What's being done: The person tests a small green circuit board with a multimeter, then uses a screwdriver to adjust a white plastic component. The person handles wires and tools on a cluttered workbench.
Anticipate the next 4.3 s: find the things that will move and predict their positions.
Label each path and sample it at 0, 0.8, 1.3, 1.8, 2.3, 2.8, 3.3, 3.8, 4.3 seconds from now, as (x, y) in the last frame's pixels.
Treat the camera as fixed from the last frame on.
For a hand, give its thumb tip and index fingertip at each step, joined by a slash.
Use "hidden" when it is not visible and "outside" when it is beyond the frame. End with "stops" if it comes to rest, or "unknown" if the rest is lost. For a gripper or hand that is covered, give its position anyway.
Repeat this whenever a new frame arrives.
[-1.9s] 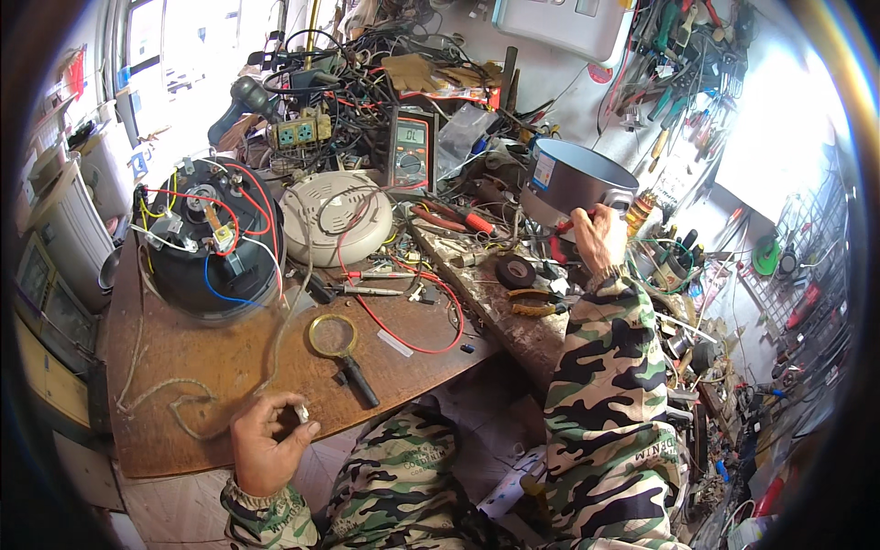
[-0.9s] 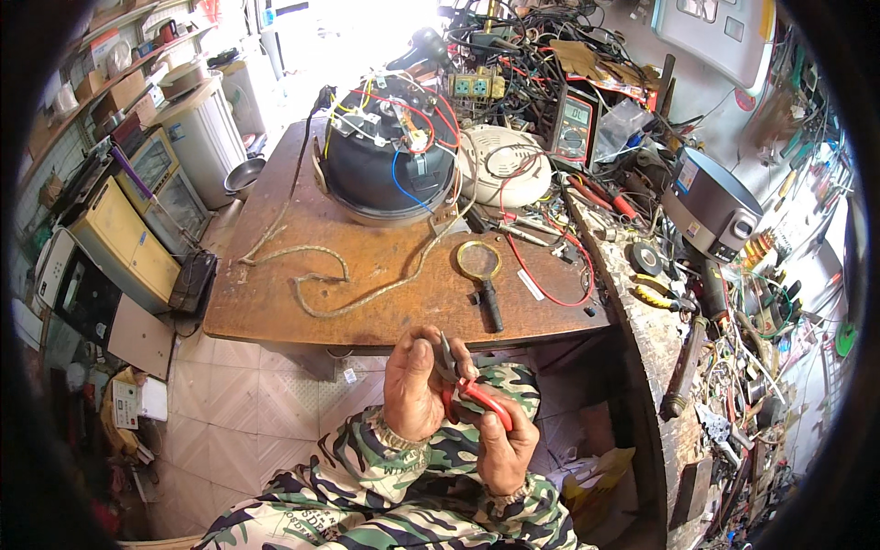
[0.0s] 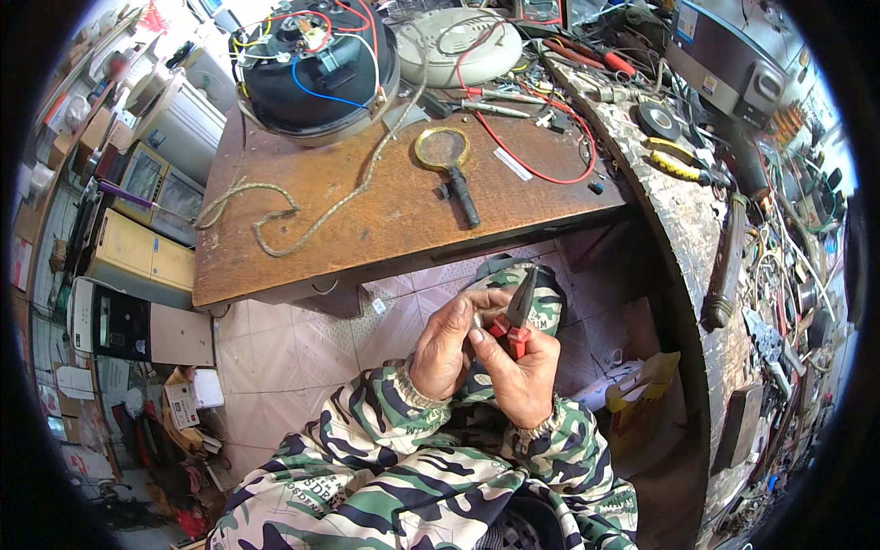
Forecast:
red-handled needle-nose pliers: (513, 324) (493, 356) (492, 355) (496, 357) (498, 368) (511, 377) (493, 367) stops
small white plastic component: (477, 320) (448, 305) (453, 308) (457, 315) (461, 332) (427, 330) (445, 335) stops
left hand: (463, 299)/(505, 296) (435, 315)/(453, 284) (446, 321)/(457, 289) (453, 327)/(464, 298) (457, 345)/(470, 318) (429, 346)/(435, 314) (442, 349)/(451, 320) (443, 346)/(454, 321) (439, 342)/(454, 323)
right hand: (475, 336)/(477, 313) (483, 373)/(499, 373) (487, 372)/(501, 370) (494, 374)/(512, 371) (491, 381)/(505, 376) (501, 394)/(513, 385) (497, 384)/(508, 376) (501, 382)/(506, 365) (504, 381)/(508, 363)

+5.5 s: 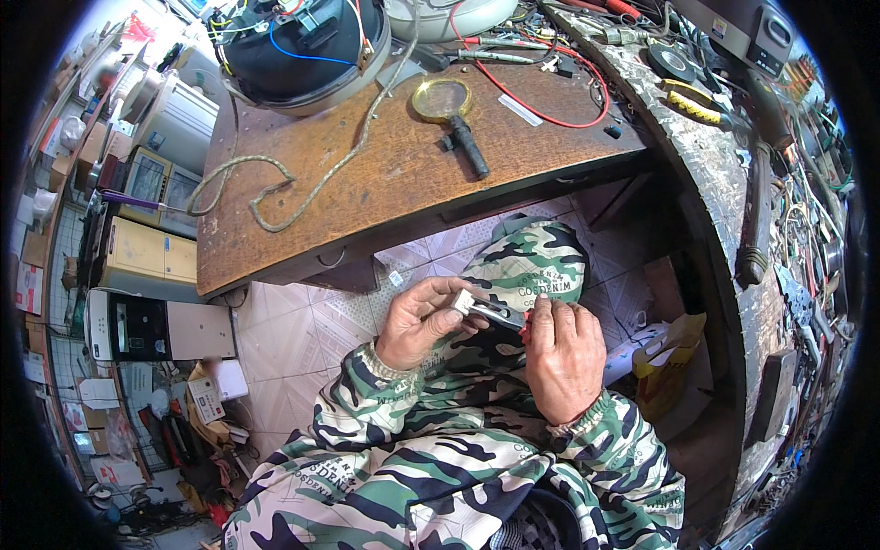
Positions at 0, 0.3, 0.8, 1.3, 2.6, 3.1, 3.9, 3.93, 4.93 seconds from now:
red-handled needle-nose pliers: (516, 322) (515, 323) (511, 326) (505, 328) (520, 354) (520, 350) (519, 366) (519, 367) (533, 364)
small white plastic component: (463, 302) (463, 300) (468, 300) (471, 304) (472, 329) (477, 332) (483, 345) (482, 346) (508, 344)
left hand: (457, 313)/(467, 286) (460, 316)/(462, 282) (473, 317)/(462, 286) (476, 321)/(462, 293) (465, 328)/(489, 318) (480, 347)/(494, 326) (487, 356)/(496, 342) (486, 357)/(494, 342) (513, 359)/(519, 337)
right hand: (537, 331)/(546, 298) (538, 334)/(546, 299) (532, 335)/(542, 303) (518, 337)/(531, 301) (533, 366)/(540, 346) (540, 358)/(547, 339) (530, 375)/(539, 368) (528, 376)/(538, 369) (532, 370)/(535, 352)

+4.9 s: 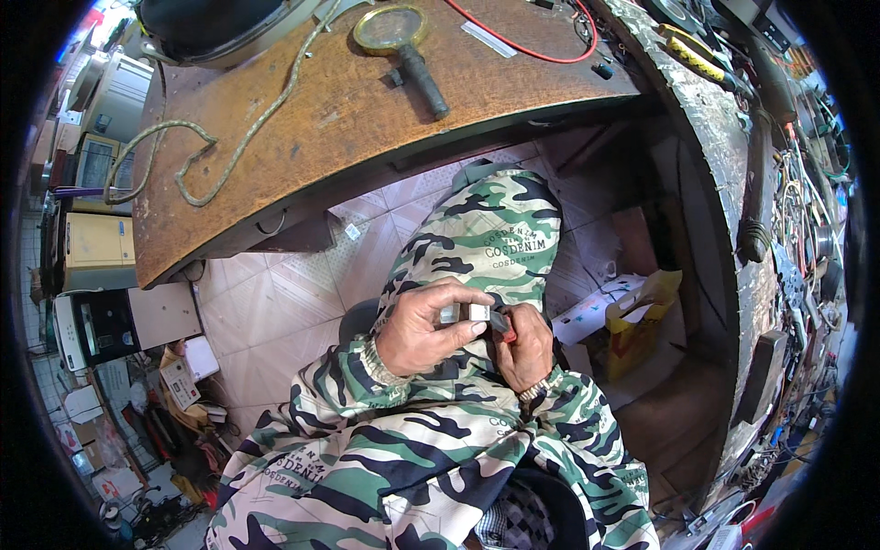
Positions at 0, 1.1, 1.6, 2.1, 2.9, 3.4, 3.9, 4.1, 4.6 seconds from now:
red-handled needle-nose pliers: (503, 327) (562, 300) (588, 312) (607, 359) (582, 310) (574, 307) (566, 309) stops
small white plastic component: (476, 312) (539, 290) (565, 297) (573, 346) (548, 297) (533, 293) (526, 299) stops
left hand: (483, 329)/(488, 303) (548, 233)/(574, 209) (623, 213)/(624, 210) (589, 243)/(596, 239) (532, 302)/(543, 282) (525, 304)/(533, 275) (525, 313)/(530, 286) (523, 315)/(528, 288) (519, 315)/(526, 292)
right hand: (502, 333)/(505, 315) (538, 294)/(535, 291) (565, 301)/(563, 299) (576, 352)/(575, 340) (559, 307)/(549, 295) (548, 303)/(538, 296) (540, 305)/(532, 301) (537, 306)/(531, 302) (530, 311)/(534, 299)

